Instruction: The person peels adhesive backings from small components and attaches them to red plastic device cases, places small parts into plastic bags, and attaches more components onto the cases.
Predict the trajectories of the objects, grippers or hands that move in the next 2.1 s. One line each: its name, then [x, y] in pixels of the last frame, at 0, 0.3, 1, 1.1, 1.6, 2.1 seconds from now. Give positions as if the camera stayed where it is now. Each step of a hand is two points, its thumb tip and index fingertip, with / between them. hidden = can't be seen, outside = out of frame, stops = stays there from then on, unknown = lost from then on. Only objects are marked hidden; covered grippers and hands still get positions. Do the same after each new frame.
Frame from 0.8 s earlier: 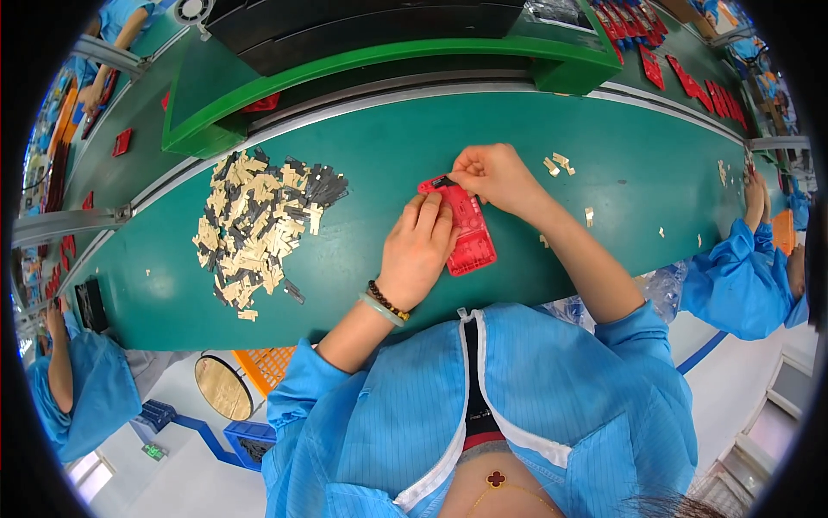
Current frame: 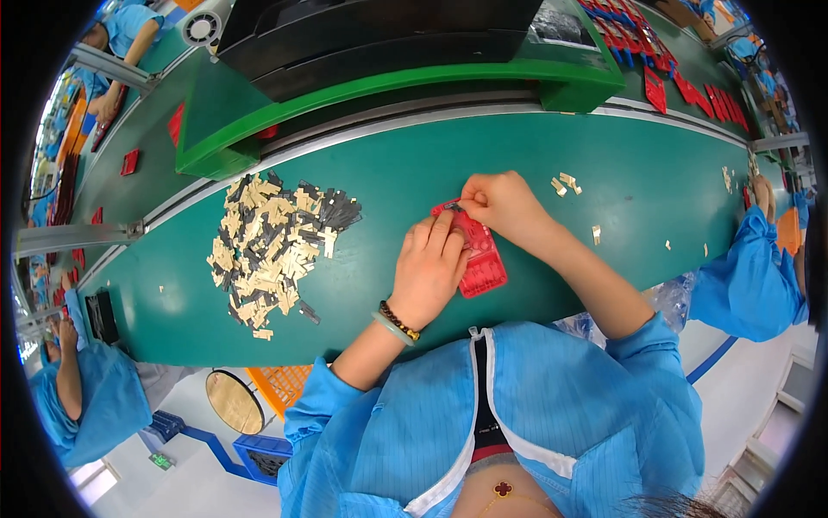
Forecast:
red plastic device case: [471, 249] [478, 243] [476, 237] [469, 177] hidden hidden
small black adhesive component: [457, 207] [465, 202] [465, 196] [456, 139] hidden hidden
left hand: [465, 251]/[459, 227] [471, 243]/[466, 218] [456, 227]/[440, 197] [335, 209]/[316, 182] [312, 99]/[312, 95] [328, 200]/[338, 176]
right hand: [464, 206]/[468, 202] [485, 217]/[480, 202] [503, 271]/[502, 260] [490, 222]/[490, 211] [458, 198]/[446, 174] [479, 203]/[469, 183]

